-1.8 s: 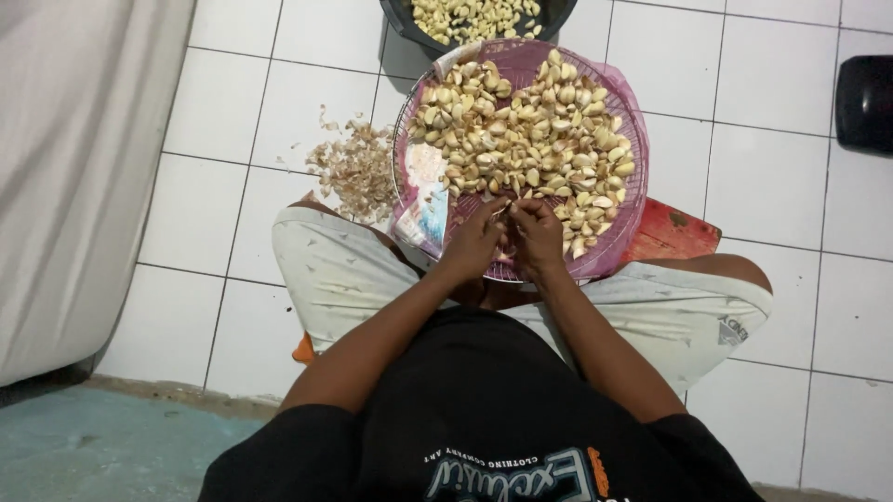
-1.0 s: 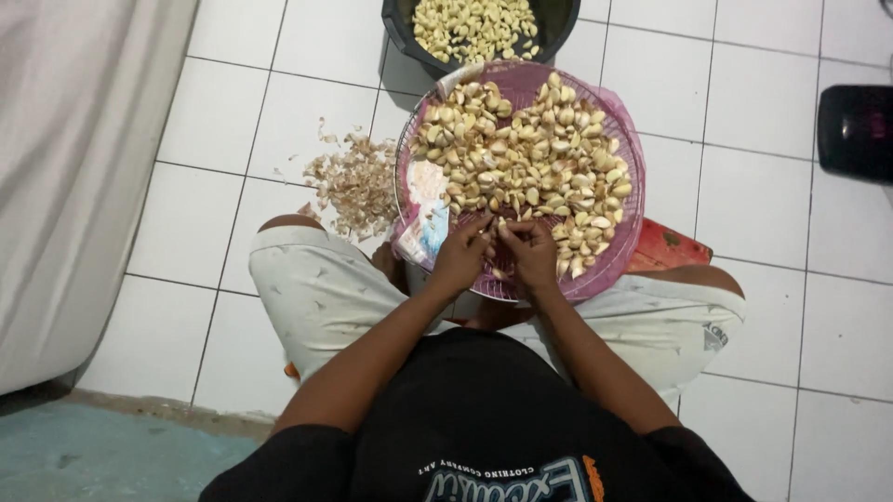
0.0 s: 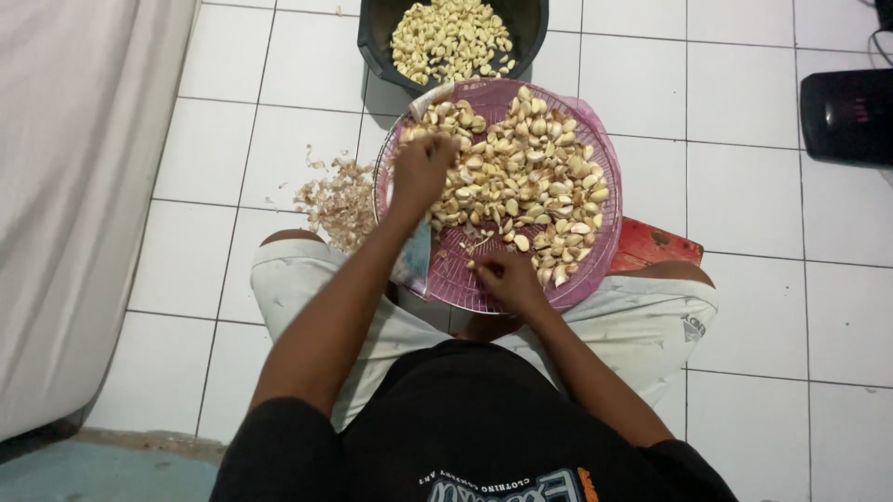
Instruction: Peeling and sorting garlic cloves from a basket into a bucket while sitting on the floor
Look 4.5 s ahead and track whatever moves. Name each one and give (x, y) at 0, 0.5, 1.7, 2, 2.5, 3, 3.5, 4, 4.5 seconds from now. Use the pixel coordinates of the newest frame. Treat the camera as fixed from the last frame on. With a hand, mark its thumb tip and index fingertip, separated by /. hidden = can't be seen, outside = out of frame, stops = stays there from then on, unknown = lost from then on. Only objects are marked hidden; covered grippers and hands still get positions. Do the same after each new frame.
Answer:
small green-handled knife: (483, 253) (490, 256) hidden hidden hidden hidden hidden (391, 228) (372, 221)
left hand: (460, 145)/(456, 159) (492, 266)/(494, 240) (486, 257)/(492, 242) (480, 255)/(487, 242) (484, 257)/(494, 246) (485, 259)/(495, 245) (486, 258)/(493, 244) (362, 193)/(369, 187) (340, 199)/(322, 190)
right hand: (476, 277)/(472, 269) (503, 245)/(502, 239) (500, 251)/(504, 244) (499, 252)/(503, 244) (499, 251)/(505, 243) (498, 251)/(504, 244) (506, 246)/(504, 246) (511, 249)/(507, 238) (468, 276)/(469, 270)

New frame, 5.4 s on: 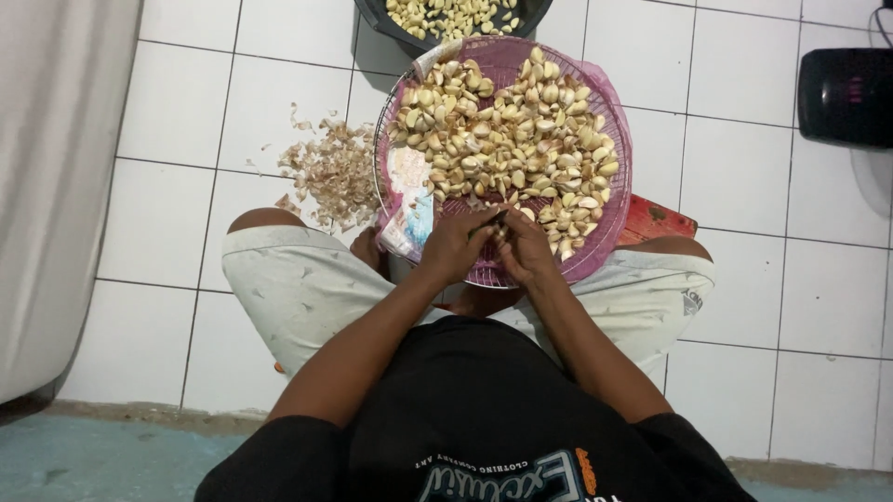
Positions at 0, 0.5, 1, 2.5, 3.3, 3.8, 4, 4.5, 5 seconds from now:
small green-handled knife: (488, 223) (472, 214) (446, 205) hidden hidden hidden hidden hidden hidden
garlic clove: hidden (496, 213) (496, 215) (510, 228) (509, 233) hidden hidden hidden hidden
left hand: (490, 231)/(499, 213) (480, 218)/(488, 201) (467, 213)/(471, 204) (492, 242)/(496, 207) (483, 232)/(493, 209) (487, 237)/(485, 204) (490, 239)/(497, 214) (486, 232)/(494, 214) (411, 188)/(408, 166)
right hand: (508, 215)/(505, 208) (503, 213)/(499, 203) (482, 228)/(486, 207) (513, 215)/(505, 197) (512, 214)/(506, 204) (507, 223)/(510, 210) (506, 221)/(511, 211) (505, 225)/(510, 209) (509, 230)/(501, 212)

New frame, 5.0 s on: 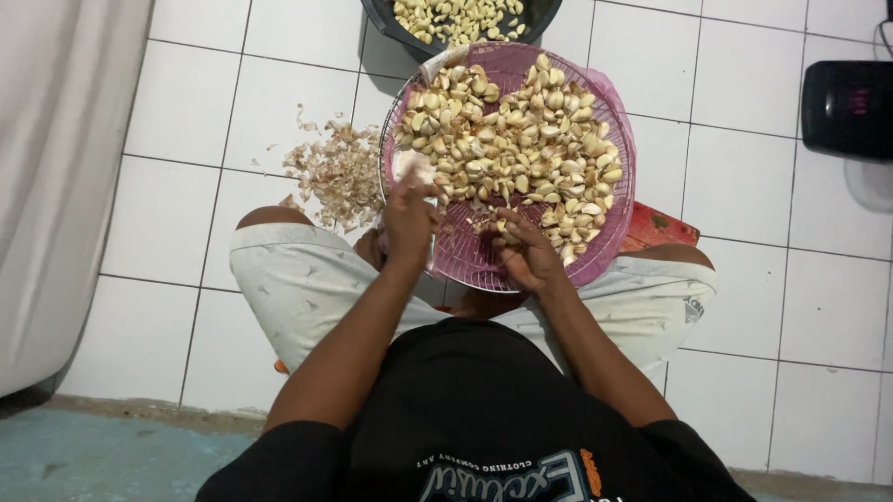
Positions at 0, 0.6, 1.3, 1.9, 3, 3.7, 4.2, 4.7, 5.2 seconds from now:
small green-handled knife: hidden hidden (473, 227) (463, 207) (438, 101) (467, 187) (487, 245) (498, 240) (487, 247)
garlic clove: hidden (514, 230) (491, 225) (486, 223) hidden hidden hidden hidden hidden
left hand: (414, 185)/(412, 163) (479, 221)/(483, 200) (490, 238)/(486, 216) (478, 221)/(478, 216) (407, 52)/(427, 62) (491, 237)/(505, 219) (499, 256)/(508, 223) (496, 250)/(504, 222) (500, 252)/(508, 231)
right hand: (510, 229)/(503, 212) (517, 218)/(509, 196) (510, 228)/(509, 215) (491, 223)/(488, 215) (576, 202)/(568, 183) (526, 207)/(512, 200) (521, 215)/(514, 216) (518, 213)/(519, 228) (514, 209)/(512, 232)

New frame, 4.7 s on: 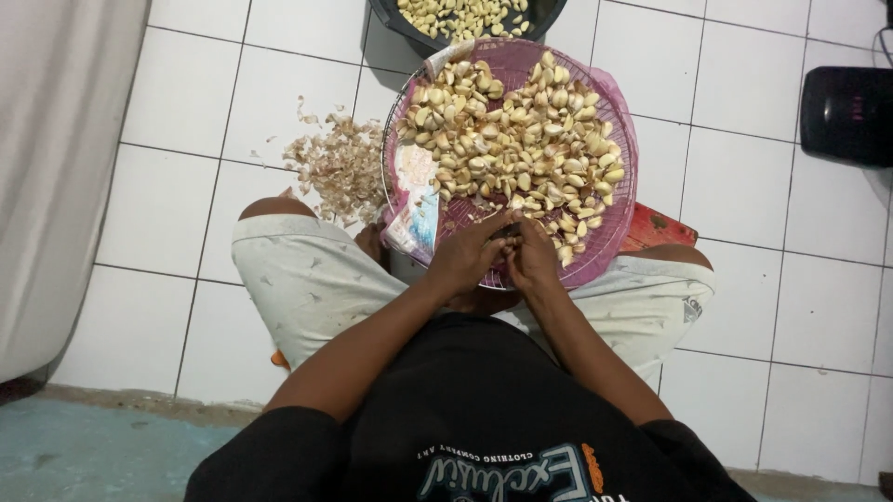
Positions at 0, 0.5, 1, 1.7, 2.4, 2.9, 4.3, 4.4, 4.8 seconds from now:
small green-handled knife: (500, 236) (489, 243) (488, 234) hidden hidden hidden (383, 195) (384, 195) hidden
left hand: (498, 246)/(506, 218) (502, 248)/(510, 226) (498, 240)/(498, 226) (489, 219)/(492, 221) (494, 225)/(477, 190) (496, 232)/(503, 217) (350, 160)/(330, 158) (345, 161)/(338, 160) (378, 165)/(368, 149)
right hand: (519, 209)/(520, 224) (515, 205)/(513, 229) (507, 216)/(510, 229) (499, 218)/(499, 213) (507, 220)/(512, 213) (509, 224)/(513, 219) (531, 213)/(512, 197) (541, 209)/(519, 209) (528, 208)/(514, 205)

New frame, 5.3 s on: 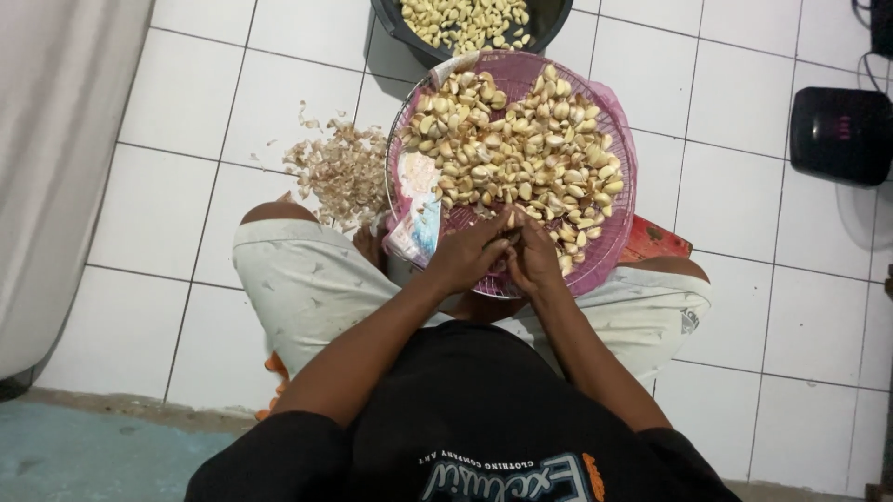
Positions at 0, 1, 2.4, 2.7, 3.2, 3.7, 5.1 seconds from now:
left hand: (505, 246)/(509, 215) (504, 235)/(513, 215) (501, 237)/(510, 214) (494, 232)/(506, 218) (396, 141)/(433, 159) (381, 154)/(392, 162) (488, 217)/(491, 214)
right hand: (520, 213)/(511, 212) (521, 219)/(520, 211) (514, 227)/(530, 206) (516, 228)/(529, 209) (558, 213)/(558, 201) (514, 218)/(517, 202) (491, 227)/(498, 219)

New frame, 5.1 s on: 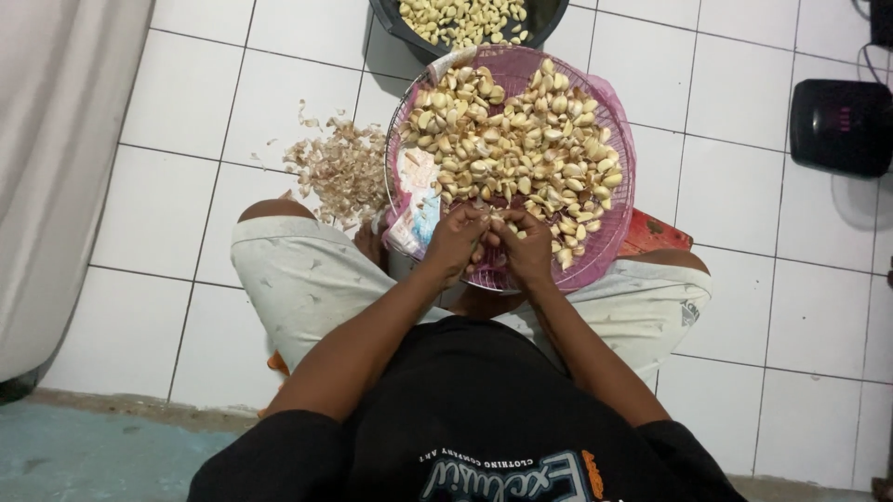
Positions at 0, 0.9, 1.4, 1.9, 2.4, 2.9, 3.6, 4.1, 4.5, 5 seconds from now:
garlic clove: (495, 218) (510, 206) (511, 212) (511, 212) (507, 213) (525, 221) hidden hidden hidden hidden
left hand: (483, 218)/(486, 216) (497, 229)/(497, 209) (500, 230)/(504, 209) (500, 239)/(502, 209) (500, 231)/(501, 205) (480, 211)/(481, 200) (379, 156)/(388, 158) (391, 178)/(412, 151) (489, 217)/(491, 209) (373, 162)/(370, 161)
right hand: (486, 228)/(493, 221) (514, 218)/(514, 198) (520, 219)/(512, 204) (518, 224)/(516, 203) (516, 218)/(515, 207) (523, 220)/(525, 211) (539, 187)/(535, 167) (549, 186)/(544, 170) (525, 216)/(503, 191) (547, 201)/(555, 189)

